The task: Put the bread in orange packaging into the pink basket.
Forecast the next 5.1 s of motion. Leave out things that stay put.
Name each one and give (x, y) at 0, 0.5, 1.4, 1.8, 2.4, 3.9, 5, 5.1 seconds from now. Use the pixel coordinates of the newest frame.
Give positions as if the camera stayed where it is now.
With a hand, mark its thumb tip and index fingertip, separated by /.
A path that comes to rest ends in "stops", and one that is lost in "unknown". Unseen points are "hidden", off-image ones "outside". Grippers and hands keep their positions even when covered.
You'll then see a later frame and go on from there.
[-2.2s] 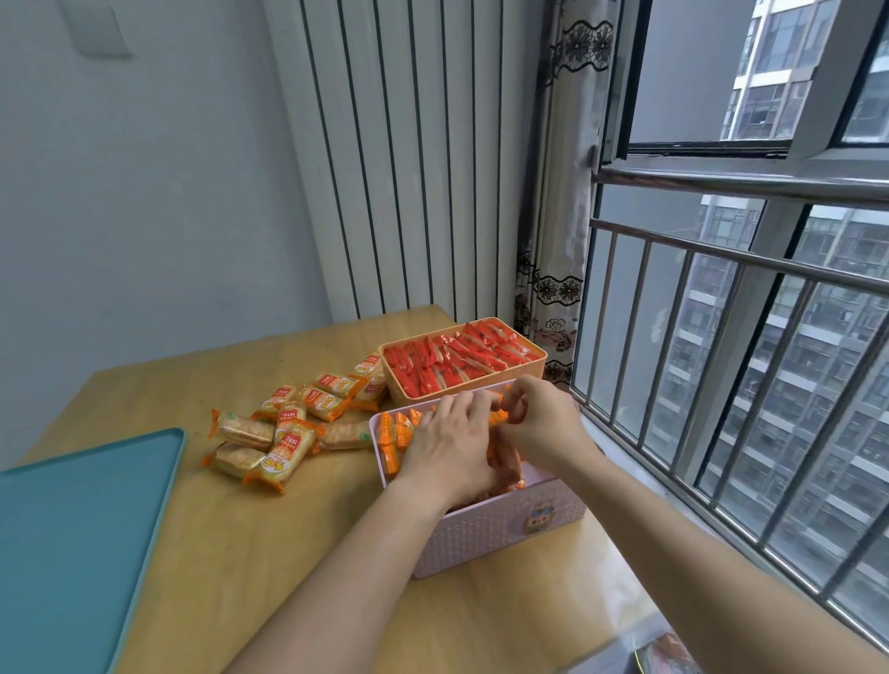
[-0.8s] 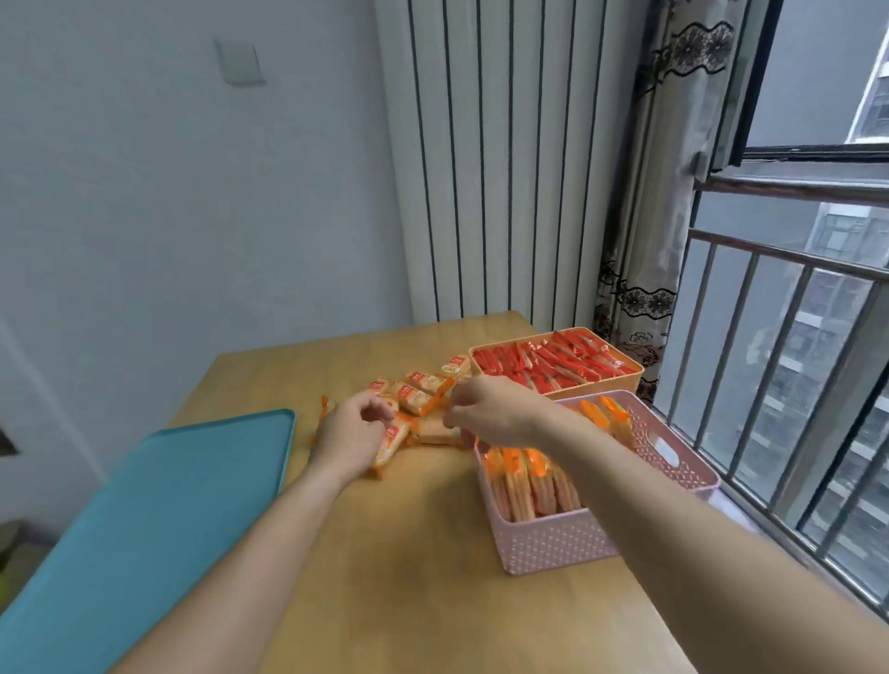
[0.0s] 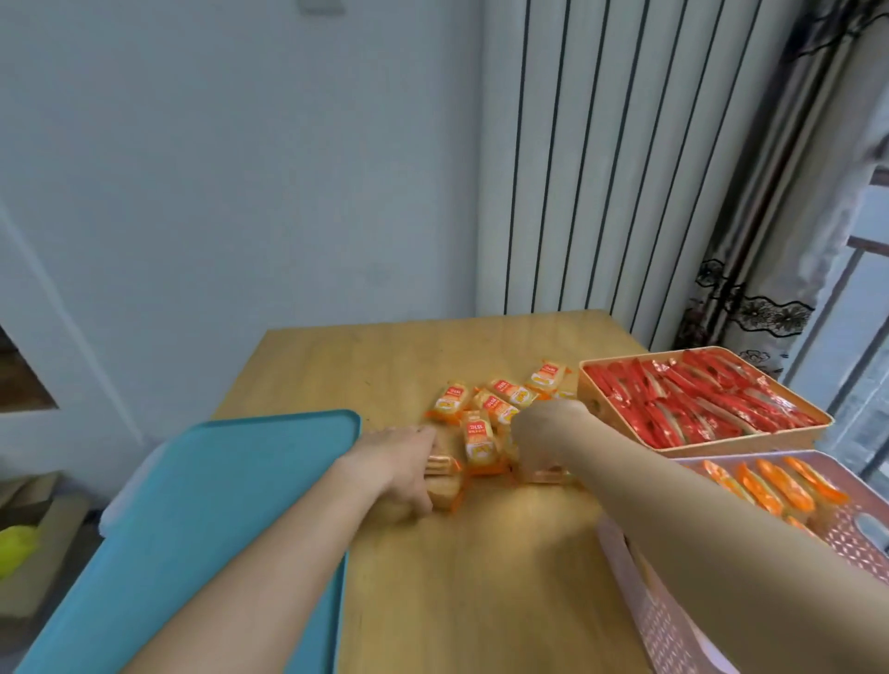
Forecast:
large bunch of orange bread packets: (479, 445) (475, 409) (471, 490) (477, 506) outside (860, 606) hidden hidden
orange bread packet: hidden hidden hidden hidden hidden (732, 512) (789, 587) (788, 576)
left hand: (428, 509)/(432, 450) (460, 393)/(429, 398) (459, 455)/(447, 466) (475, 460)/(460, 470) outside/(808, 432) (715, 506)/(711, 469) (740, 636)/(728, 558) (731, 635)/(713, 553)
right hand: (537, 465)/(536, 452) (496, 406)/(515, 398) (480, 454)/(500, 455) (468, 478)/(495, 480) outside/(861, 413) (761, 484)/(731, 441) (828, 604)/(761, 524) (818, 592)/(763, 522)

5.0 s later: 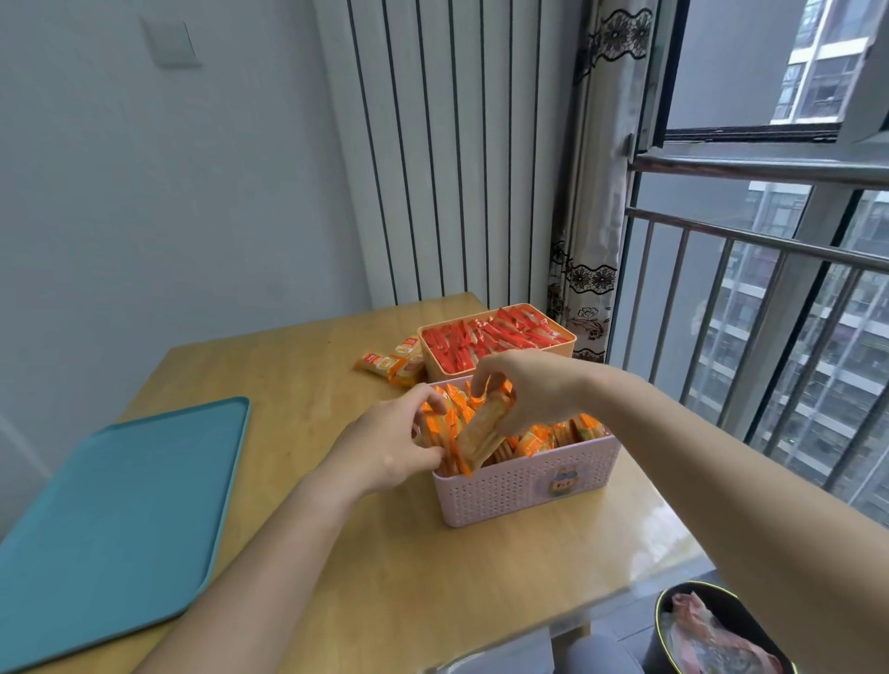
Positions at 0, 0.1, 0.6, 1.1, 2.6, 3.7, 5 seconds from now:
orange bread packet: (483, 427) (483, 420) (460, 435) hidden hidden hidden hidden
left hand: (447, 455)/(444, 415) (447, 459)/(443, 417) (445, 416)/(456, 404) (465, 441)/(458, 443) (461, 442)/(463, 439) (474, 424)/(498, 448) (486, 403)/(492, 404)
right hand: (499, 429)/(471, 395) (495, 424)/(472, 394) (470, 457)/(450, 403) (513, 388)/(497, 386) (501, 424)/(487, 401) (551, 376)/(554, 386) (510, 412)/(497, 419)

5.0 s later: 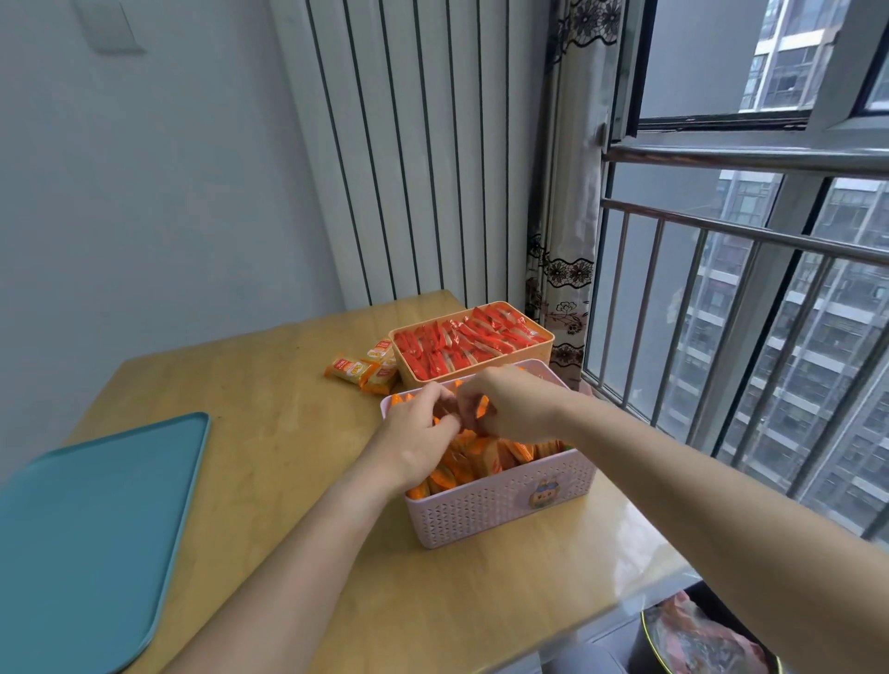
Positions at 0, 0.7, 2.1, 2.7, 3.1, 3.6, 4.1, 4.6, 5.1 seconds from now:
left hand: (459, 414)/(466, 415) (494, 421)/(485, 438) (483, 414)/(496, 402) (497, 438)/(498, 443) (490, 432)/(496, 438) (488, 419)/(498, 426) (497, 408)/(519, 415) (494, 411)/(511, 416) (526, 415)/(518, 416)
right hand: (486, 422)/(472, 430) (515, 449)/(498, 418) (506, 451)/(503, 443) (510, 434)/(501, 408) (531, 383)/(539, 376) (514, 374)/(535, 374) (543, 378)/(550, 396) (561, 387)/(550, 386) (560, 390)/(532, 394)

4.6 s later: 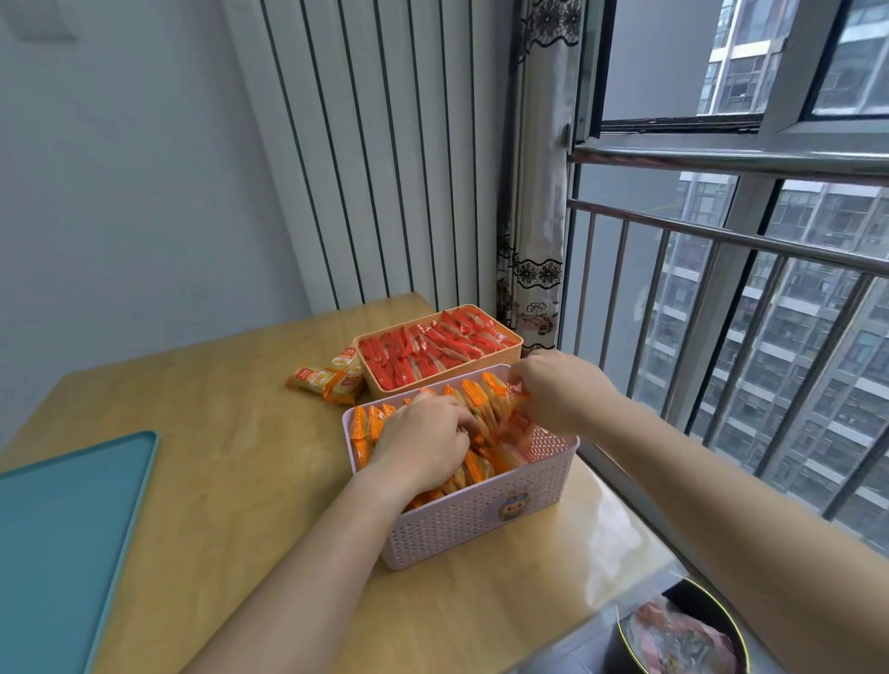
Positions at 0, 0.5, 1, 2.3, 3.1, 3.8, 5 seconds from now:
small bunch of orange bread packets: (329, 378) (329, 378) (329, 378) (329, 378) (335, 380) (270, 411) (436, 393)
left hand: (461, 421)/(480, 425) (494, 424)/(487, 425) (523, 452)/(499, 443) (450, 424)/(484, 412) (303, 389)/(317, 357) (277, 417)/(266, 414) (417, 391)/(396, 354)
right hand: (530, 394)/(518, 392) (528, 397)/(500, 401) (532, 423)/(507, 427) (484, 443)/(522, 460) (361, 384)/(330, 341) (305, 405)/(287, 375) (447, 344)/(451, 351)

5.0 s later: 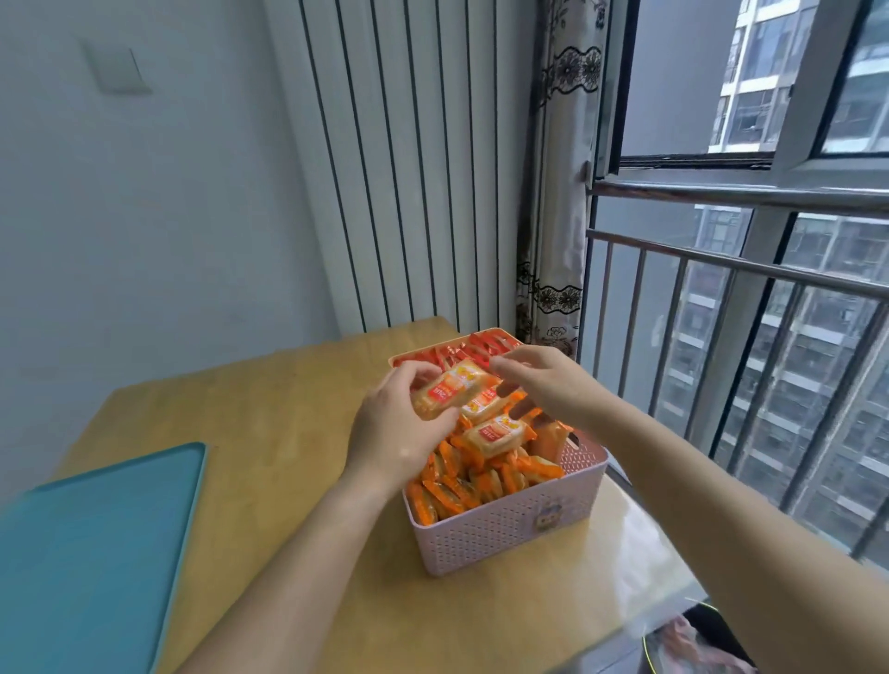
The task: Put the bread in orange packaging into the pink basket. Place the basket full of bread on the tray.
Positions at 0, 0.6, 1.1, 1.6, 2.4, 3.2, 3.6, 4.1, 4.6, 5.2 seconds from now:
small bunch of orange bread packets: (475, 407) (484, 404) (505, 419) hidden hidden hidden hidden hidden hidden hidden
orange bread packet: hidden hidden hidden hidden (488, 376) (570, 382) (588, 422) (579, 446) hidden hidden
left hand: (461, 405)/(441, 370) (528, 447)/(560, 452) (514, 444)/(499, 404) (545, 400)/(524, 378) (484, 397)/(475, 385) (541, 411)/(553, 405) (561, 455)/(579, 448) (559, 451)/(563, 441) (560, 437)/(562, 438) (433, 438)/(397, 431)
right hand: (488, 362)/(489, 369) (599, 394)/(584, 397) (585, 442)/(548, 456) (522, 363)/(528, 370) (535, 431)/(513, 422) (563, 355)/(568, 346) (592, 419)/(575, 393) (572, 434)/(562, 423) (568, 446)/(579, 449) (554, 425)/(563, 438)

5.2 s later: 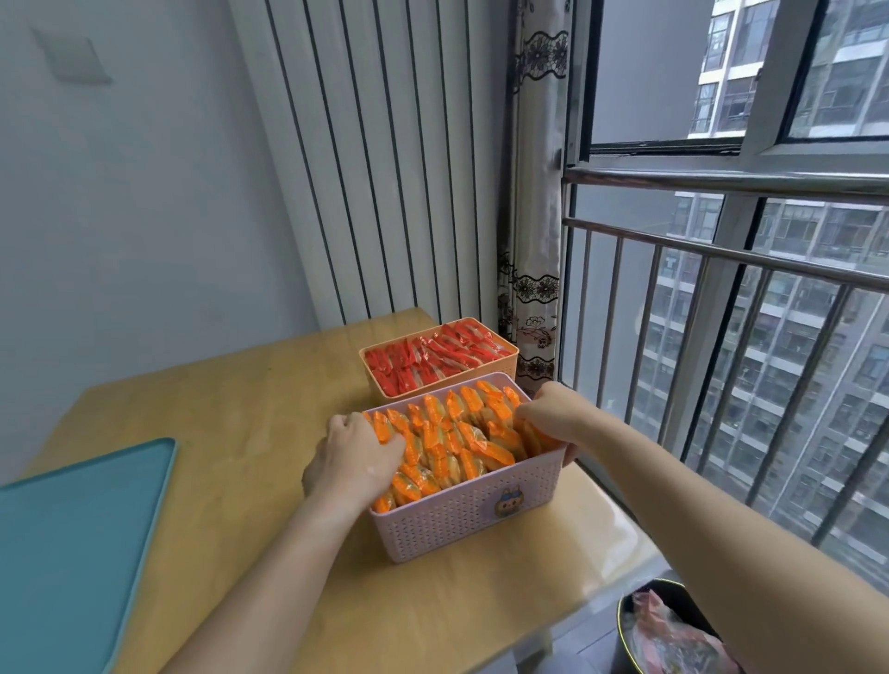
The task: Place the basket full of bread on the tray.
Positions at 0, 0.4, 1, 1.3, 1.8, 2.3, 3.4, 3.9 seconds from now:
pink plastic basket: (461, 470) (425, 485) (69, 523) outside (13, 500) stops
orange basket of red packets: (439, 361) (439, 361) (439, 361) (439, 361) (439, 361) (439, 361) (403, 384) (156, 526)
left hand: (395, 427)/(361, 421) (366, 445)/(348, 431) outside outside outside (156, 426)/(154, 406) (321, 378)/(331, 397) outside
right hand: (517, 412)/(527, 425) (477, 421)/(498, 428) (190, 439)/(214, 449) (103, 467)/(114, 486) (120, 430)/(123, 456) (265, 363)/(278, 359) (455, 337)/(466, 347) (258, 426)/(267, 451)

